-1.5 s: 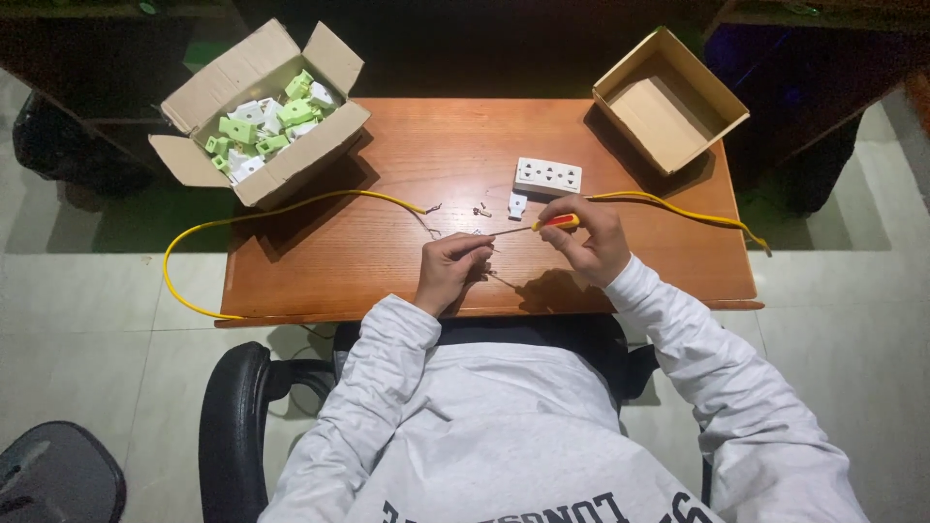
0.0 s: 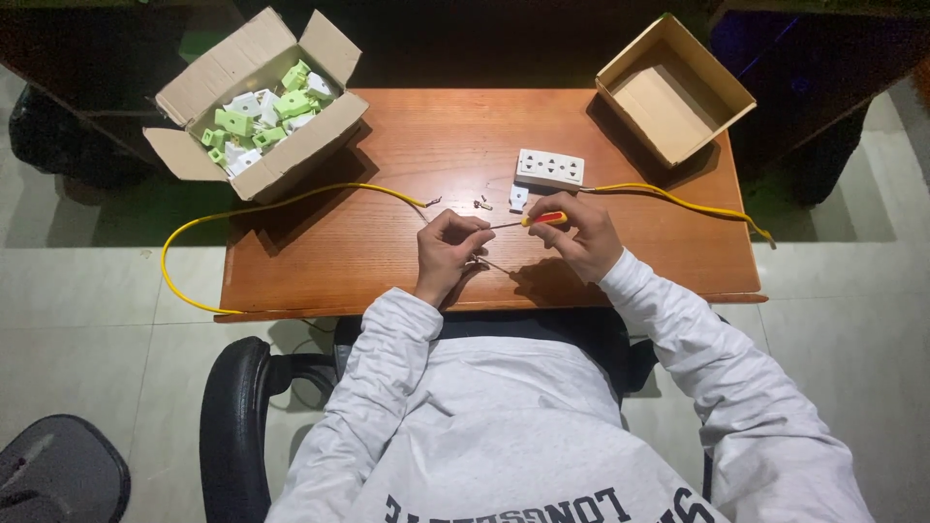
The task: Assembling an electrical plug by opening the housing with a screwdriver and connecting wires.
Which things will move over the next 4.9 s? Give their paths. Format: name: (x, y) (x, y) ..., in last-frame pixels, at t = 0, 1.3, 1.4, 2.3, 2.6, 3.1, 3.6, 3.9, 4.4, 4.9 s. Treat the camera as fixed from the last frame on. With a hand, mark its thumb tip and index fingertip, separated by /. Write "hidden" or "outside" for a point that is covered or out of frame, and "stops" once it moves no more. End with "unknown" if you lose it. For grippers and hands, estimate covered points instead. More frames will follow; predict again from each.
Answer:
right hand: (530, 224)/(528, 216) (534, 213)/(532, 205) (535, 213)/(533, 205) (542, 216)/(527, 209) (543, 218)/(532, 206) (542, 199)/(529, 210) (542, 220)/(531, 181) (546, 220)/(533, 185) (546, 206)/(531, 189) (543, 199)/(531, 195)

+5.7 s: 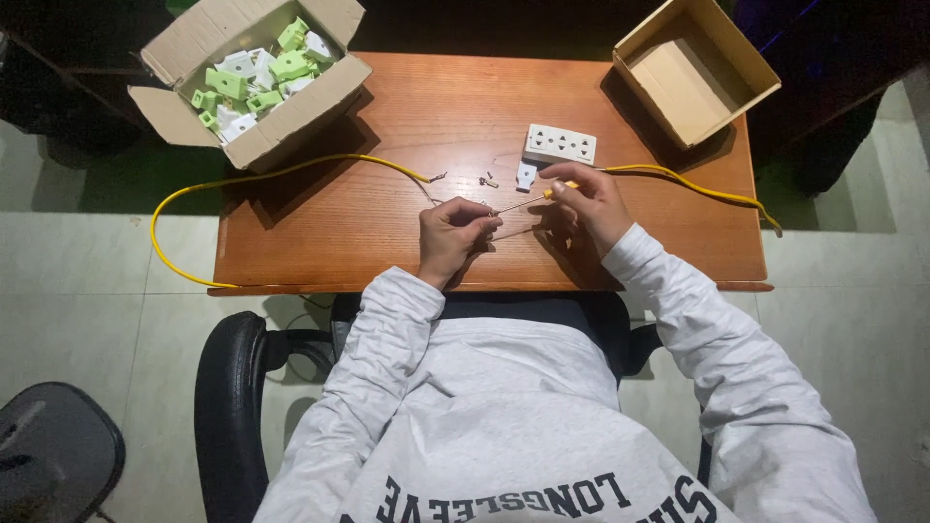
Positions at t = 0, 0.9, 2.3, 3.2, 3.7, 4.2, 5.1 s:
brass plug prong: (494, 214) (491, 214) (486, 187) (489, 187) (487, 192) (481, 202) (484, 207)
left hand: (507, 224)/(495, 210) (499, 219)/(488, 207) (461, 188)/(467, 187) (464, 187)/(466, 192) (473, 194)/(474, 204) (479, 205)/(479, 199) (476, 213)/(480, 201)
right hand: (552, 183)/(542, 170) (497, 222)/(482, 202) (497, 190)/(492, 189) (506, 186)/(498, 191) (502, 192)/(496, 196) (496, 203)/(490, 202) (494, 212)/(496, 210)

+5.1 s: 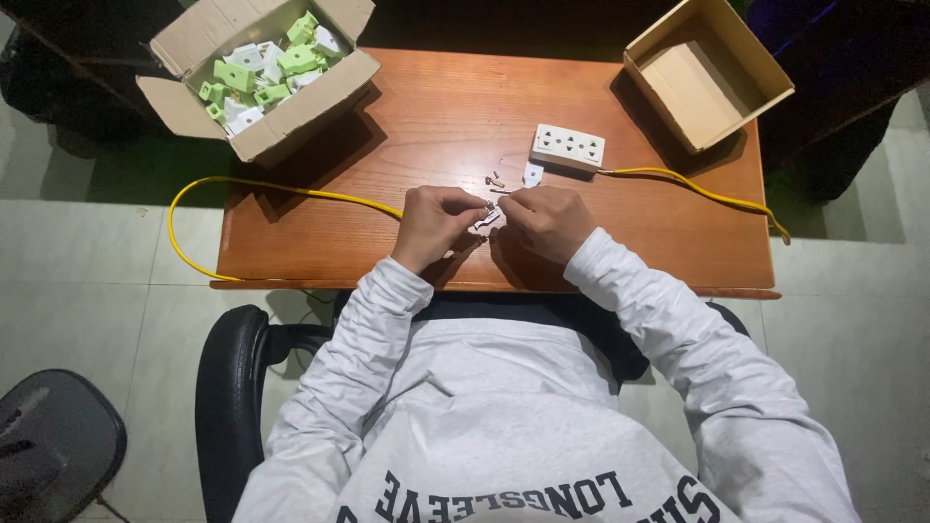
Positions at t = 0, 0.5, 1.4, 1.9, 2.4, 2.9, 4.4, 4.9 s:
brass plug prong: (491, 206) (492, 200) (495, 201) (497, 200) (496, 203) (493, 203) (471, 195) (472, 194)
left hand: (484, 212)/(488, 200) (486, 211)/(493, 193) (492, 208)/(498, 200) (494, 208)/(498, 195) (492, 208)/(491, 200) (493, 207)/(490, 199) (478, 200)/(473, 192) (474, 200)/(471, 192)
right hand: (502, 212)/(504, 210) (506, 207)/(503, 205) (503, 204)/(497, 200) (506, 201)/(504, 198) (508, 202)/(503, 202) (502, 206)/(497, 199) (504, 177)/(498, 180) (493, 180)/(507, 178)

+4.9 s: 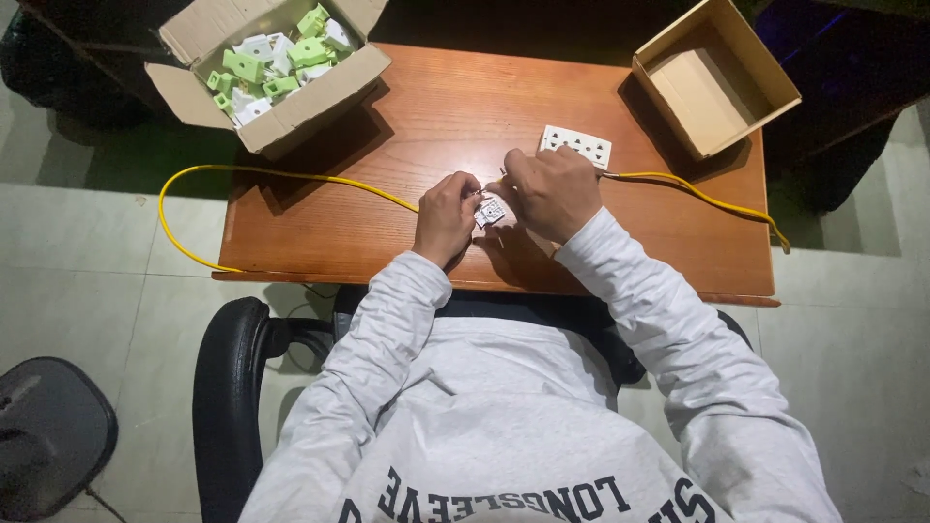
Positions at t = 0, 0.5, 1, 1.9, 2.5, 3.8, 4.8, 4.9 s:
red and yellow screwdriver: (507, 176) (507, 175) (507, 173) (486, 177) (483, 174) hidden (482, 177) hidden
right hand: (501, 178)/(515, 176) (500, 180)/(518, 169) (494, 176)/(519, 169) (481, 180)/(485, 158) (473, 180)/(479, 150) (469, 174)/(469, 147) (479, 178)/(483, 158) (468, 177)/(478, 157)

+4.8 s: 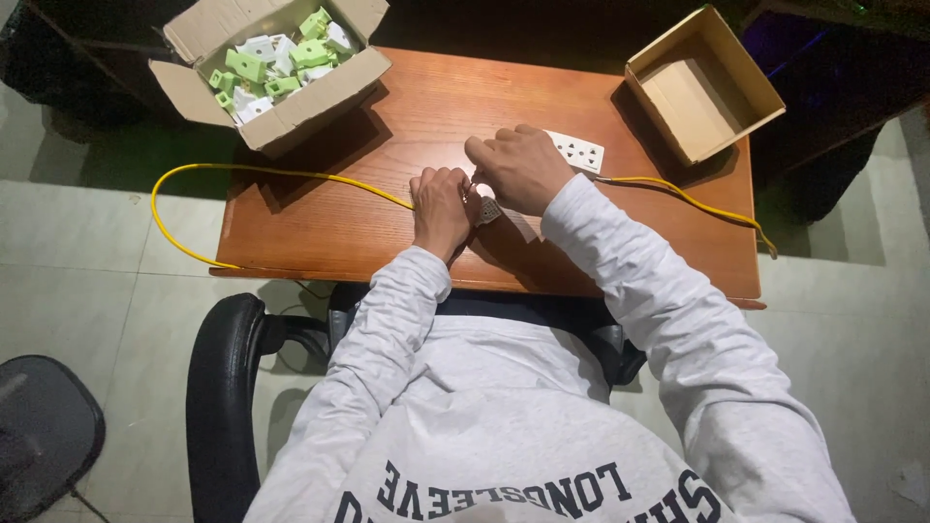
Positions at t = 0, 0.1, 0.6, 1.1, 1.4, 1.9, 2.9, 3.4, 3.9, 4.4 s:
red and yellow screwdriver: (477, 177) hidden hidden hidden hidden (480, 176) (477, 169) (549, 168) (513, 186) (507, 170)
left hand: (476, 192)/(466, 195) (476, 193)/(465, 194) (477, 191)/(465, 196) (475, 193)/(465, 196) (480, 193)/(466, 197) (473, 194)/(466, 198) (475, 192)/(467, 195) (452, 217)/(452, 194) (464, 210)/(462, 203) (466, 207)/(464, 201)
right hand: (473, 178)/(478, 159) (463, 177)/(473, 157) (462, 175)/(460, 153) (474, 169)/(485, 153) (469, 174)/(467, 153) (469, 173)/(487, 163) (456, 168)/(490, 169) (547, 170)/(559, 165) (514, 196)/(520, 180) (503, 197)/(497, 188)

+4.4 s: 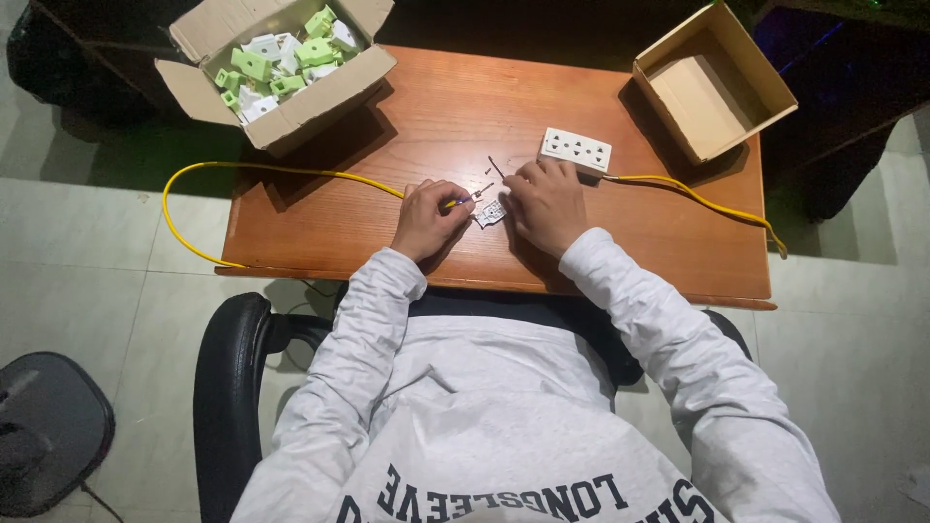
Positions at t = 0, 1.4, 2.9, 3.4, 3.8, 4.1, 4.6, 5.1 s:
brass plug prong: (484, 189) (490, 181) (481, 172) (482, 173) (470, 164) (474, 169) (480, 175) (481, 175)
brass plug prong: hidden (492, 200) (484, 193) (507, 183) (504, 191) (489, 198) stops
right hand: (509, 197)/(504, 187) (505, 204)/(499, 198) (488, 191)/(488, 193) (516, 192)/(511, 183) (513, 186)/(517, 187) (499, 196)/(500, 202) stops

